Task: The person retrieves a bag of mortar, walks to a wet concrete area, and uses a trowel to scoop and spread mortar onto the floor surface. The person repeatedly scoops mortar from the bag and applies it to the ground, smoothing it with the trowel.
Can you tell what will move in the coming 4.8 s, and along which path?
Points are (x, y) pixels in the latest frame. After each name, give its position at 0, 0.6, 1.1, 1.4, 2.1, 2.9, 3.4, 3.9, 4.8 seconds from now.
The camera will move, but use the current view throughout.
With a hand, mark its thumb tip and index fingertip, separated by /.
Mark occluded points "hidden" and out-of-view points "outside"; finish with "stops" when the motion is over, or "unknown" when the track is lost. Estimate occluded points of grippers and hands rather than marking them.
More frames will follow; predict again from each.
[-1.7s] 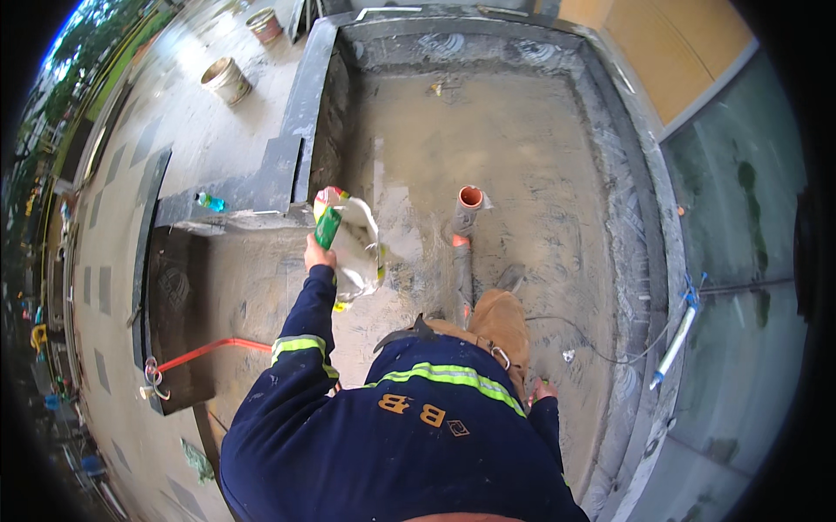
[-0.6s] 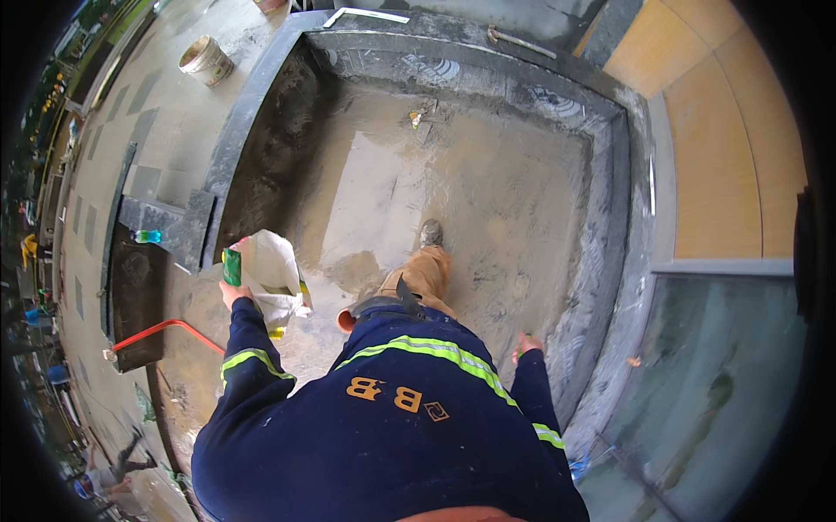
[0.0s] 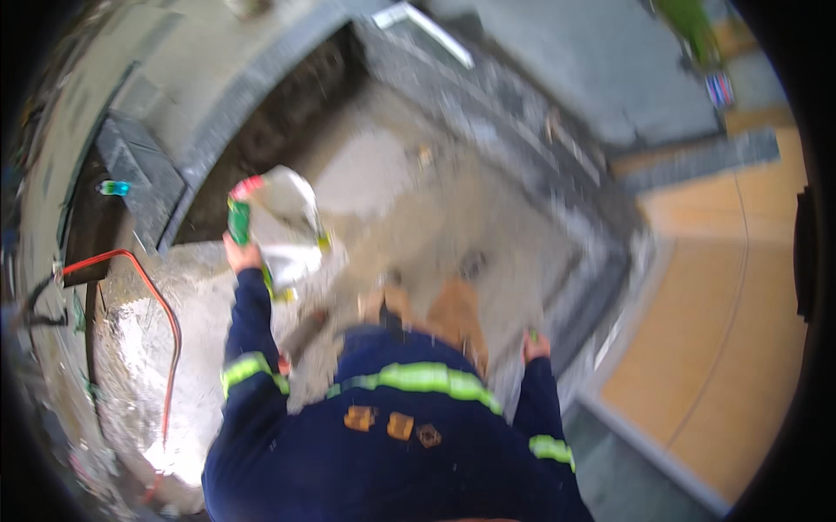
green, yellow and white mortar bag: (281, 228) (325, 305) (342, 324) (329, 331) (328, 348) (326, 337) (325, 345) (391, 394) (363, 357)
green-handled trowel: (533, 331) (529, 188) (513, 163) (524, 182) (516, 182) (506, 182) (471, 168) (431, 153) (473, 162)
left hand: (247, 250)/(232, 237) (312, 340)/(291, 347) (332, 356)/(317, 361) (317, 353)/(301, 361) (323, 378)/(311, 385) (325, 369)/(308, 376) (324, 376)/(309, 385) (401, 418)/(392, 433) (369, 390)/(355, 403)
right hand: (521, 330)/(522, 339) (535, 202)/(540, 204) (521, 180)/(527, 182) (528, 198)/(532, 201) (482, 184)/(488, 185) (513, 196)/(518, 197) (473, 166)/(480, 166) (430, 165)/(435, 161) (482, 175)/(490, 176)

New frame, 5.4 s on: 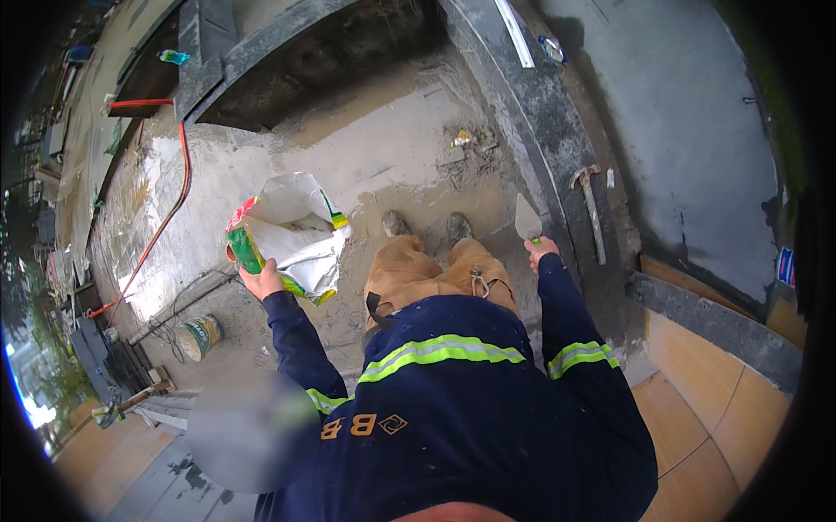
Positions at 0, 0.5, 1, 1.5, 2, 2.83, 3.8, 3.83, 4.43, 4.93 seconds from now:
green, yellow and white mortar bag: (290, 235) (353, 168) (386, 149) (406, 138) (423, 139) (395, 142) (371, 160) stops
green-handled trowel: (528, 221) (494, 228) (454, 208) (497, 168) (499, 168) (424, 144) (474, 163) (471, 168) (470, 152) (433, 143)
left hand: (270, 260)/(250, 255) (331, 175)/(318, 168) (367, 146)/(353, 140) (394, 130)/(386, 124) (415, 119)/(409, 115) (416, 130)/(398, 124) (334, 151)/(338, 147) (335, 151)/(339, 148) (339, 157)/(343, 151) (342, 157)/(344, 153)
right hand: (525, 242)/(532, 247) (499, 248)/(506, 250) (463, 217)/(469, 218) (492, 176)/(499, 180) (499, 174)/(508, 176) (427, 149)/(430, 144) (477, 175)/(484, 174) (475, 180)/(482, 181) (472, 162)/(473, 171) (445, 150)/(446, 158)

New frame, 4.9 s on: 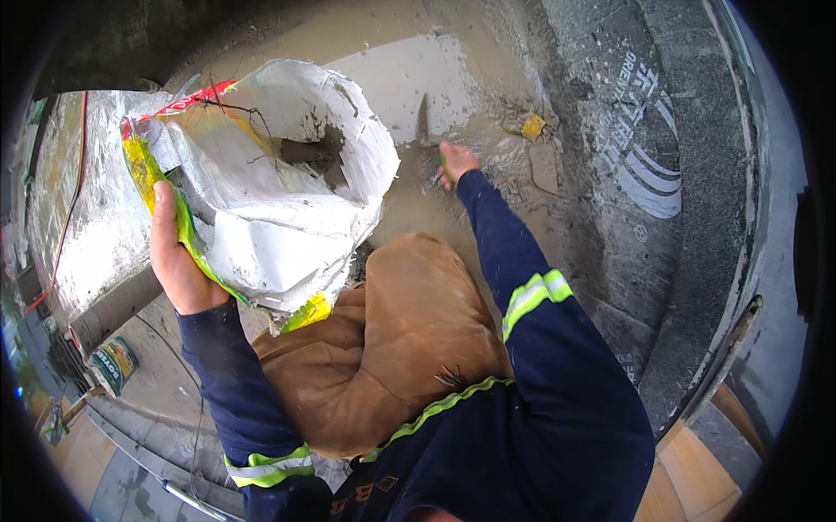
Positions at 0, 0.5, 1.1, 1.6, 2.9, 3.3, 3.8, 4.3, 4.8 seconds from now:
green, yellow and white mortar bag: (268, 189) (266, 190) (266, 190) (272, 186) (296, 180) (299, 184) (262, 183) (274, 184) (279, 183)
green-handled trowel: (426, 125) (413, 207) (460, 246) (505, 239) (557, 169) (507, 134) (301, 112) (486, 175) (488, 194)
flat muddy tile shard: (545, 166) (545, 166) (545, 166) (545, 166) (559, 141) (466, 89) hidden hidden hidden
left hand: (156, 193)/(177, 167) (158, 192)/(177, 168) (161, 191)/(178, 166) (164, 185)/(184, 161) (215, 165)/(216, 146) (237, 148)/(232, 139) (185, 154)/(197, 142) (188, 156)/(202, 142) (186, 163)/(199, 148)
right hand: (447, 143)/(444, 157) (448, 213)/(453, 212) (486, 246)/(493, 243) (527, 250)/(537, 243) (563, 191)/(577, 188) (541, 175)/(559, 147) (367, 130)/(358, 113) (490, 193)/(497, 195) (493, 227)/(507, 220)

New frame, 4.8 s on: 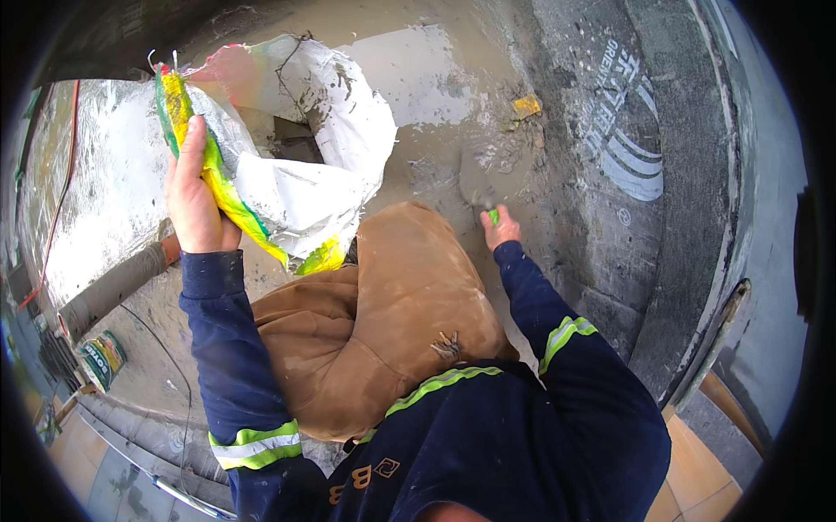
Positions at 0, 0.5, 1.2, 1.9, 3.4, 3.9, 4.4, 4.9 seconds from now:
green, yellow and white mortar bag: (285, 150) (280, 153) (308, 141) (293, 148) (307, 136) (297, 142) (293, 151) (296, 154)
green-handled trowel: (479, 183) (530, 143) (552, 142) (448, 87) (541, 129) (333, 97) (464, 72) (504, 99)
left hand: (196, 124)/(208, 113) (198, 130)/(209, 117) (248, 102)/(247, 97) (226, 116)/(231, 106) (251, 105)/(245, 102) (249, 101)/(242, 101) (223, 126)/(222, 118) (223, 145)/(223, 129)
right hand: (483, 214)/(497, 209) (525, 171)/(536, 175) (559, 176)/(575, 163) (468, 151)/(479, 121) (556, 176)/(570, 149) (422, 151)/(381, 122) (462, 101)/(466, 106) (494, 118)/(484, 124)

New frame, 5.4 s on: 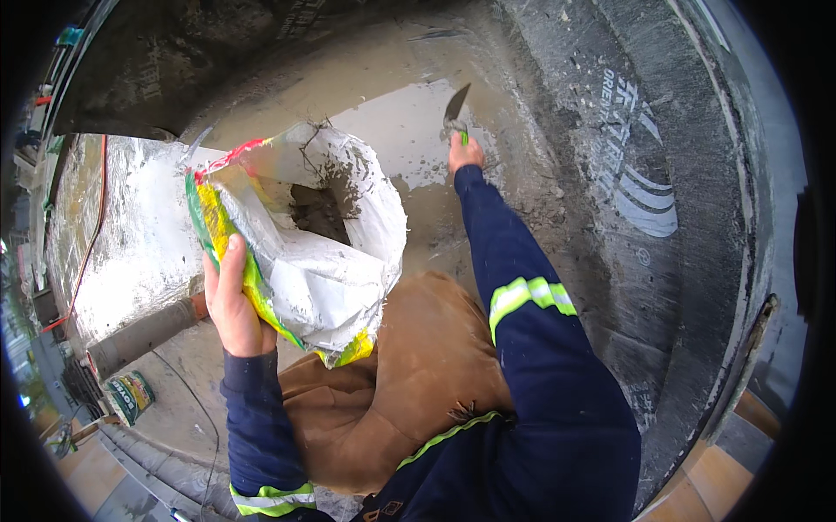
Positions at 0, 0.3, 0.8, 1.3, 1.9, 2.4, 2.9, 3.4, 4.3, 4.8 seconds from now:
green, yellow and white mortar bag: (300, 241) (294, 252) (303, 237) (296, 237) (300, 225) (305, 220) (331, 208) (315, 192) (324, 216) (315, 221)
green-handled trowel: (456, 110) (496, 106) (477, 153) (489, 231) (514, 247) (548, 217) (562, 207) (336, 181) (488, 187) (535, 211)
left hand: (232, 241)/(231, 221) (228, 256)/(229, 234) (235, 234)/(238, 216) (238, 230)/(241, 212) (245, 218)/(246, 201) (248, 215)/(245, 201) (275, 198)/(266, 187) (293, 193)/(267, 191) (260, 210)/(254, 201) (251, 217)/(249, 203)
right hand: (457, 133)/(462, 146) (493, 127)/(482, 146) (472, 183)/(471, 191) (505, 261)/(514, 253) (517, 276)/(527, 257) (546, 243)/(560, 227) (571, 251)/(583, 220) (397, 219)/(363, 202) (494, 214)/(489, 218) (523, 231)/(519, 234)

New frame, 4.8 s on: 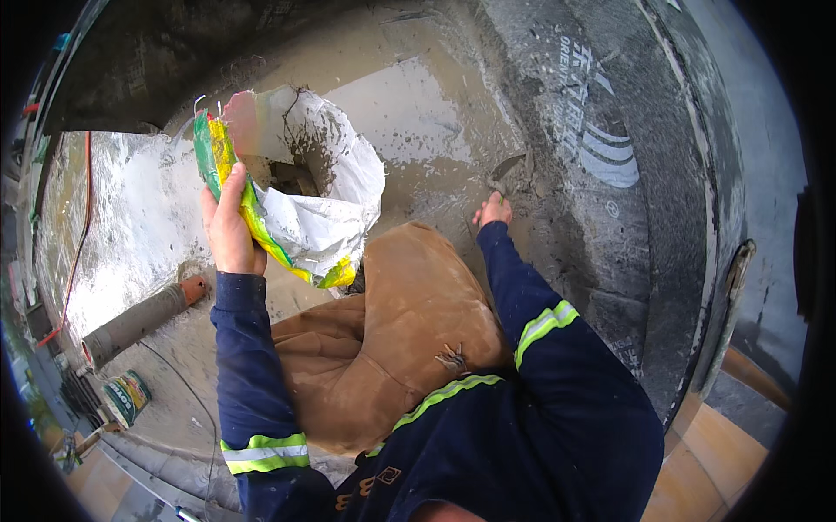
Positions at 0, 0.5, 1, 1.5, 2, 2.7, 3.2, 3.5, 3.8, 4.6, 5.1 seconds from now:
green, yellow and white mortar bag: (294, 185) (292, 185) (292, 187) (306, 175) (264, 188) (276, 179) stops
green-handled trowel: (504, 171) (471, 215) (521, 179) (527, 175) (325, 160) (466, 118) (454, 123) (415, 145) (406, 165) (419, 147) (439, 156)
left hand: (236, 166)/(234, 159) (238, 166)/(234, 159) (237, 169)/(233, 162) (255, 153)/(247, 151) (265, 153)/(237, 160) (270, 153)/(241, 162) (269, 155)/(245, 161) (29, 350)/(43, 326) (98, 438)/(99, 427) (69, 374)/(88, 329) unknown
right hand: (494, 190)/(490, 194) (479, 235)/(490, 222) (519, 206)/(533, 194) (534, 212)/(547, 190) (388, 178)/(349, 154) (471, 147)/(470, 150) (458, 139)/(454, 154) (427, 151)/(425, 163) (399, 157)/(401, 169) (428, 153)/(429, 165) (446, 162)/(446, 174)

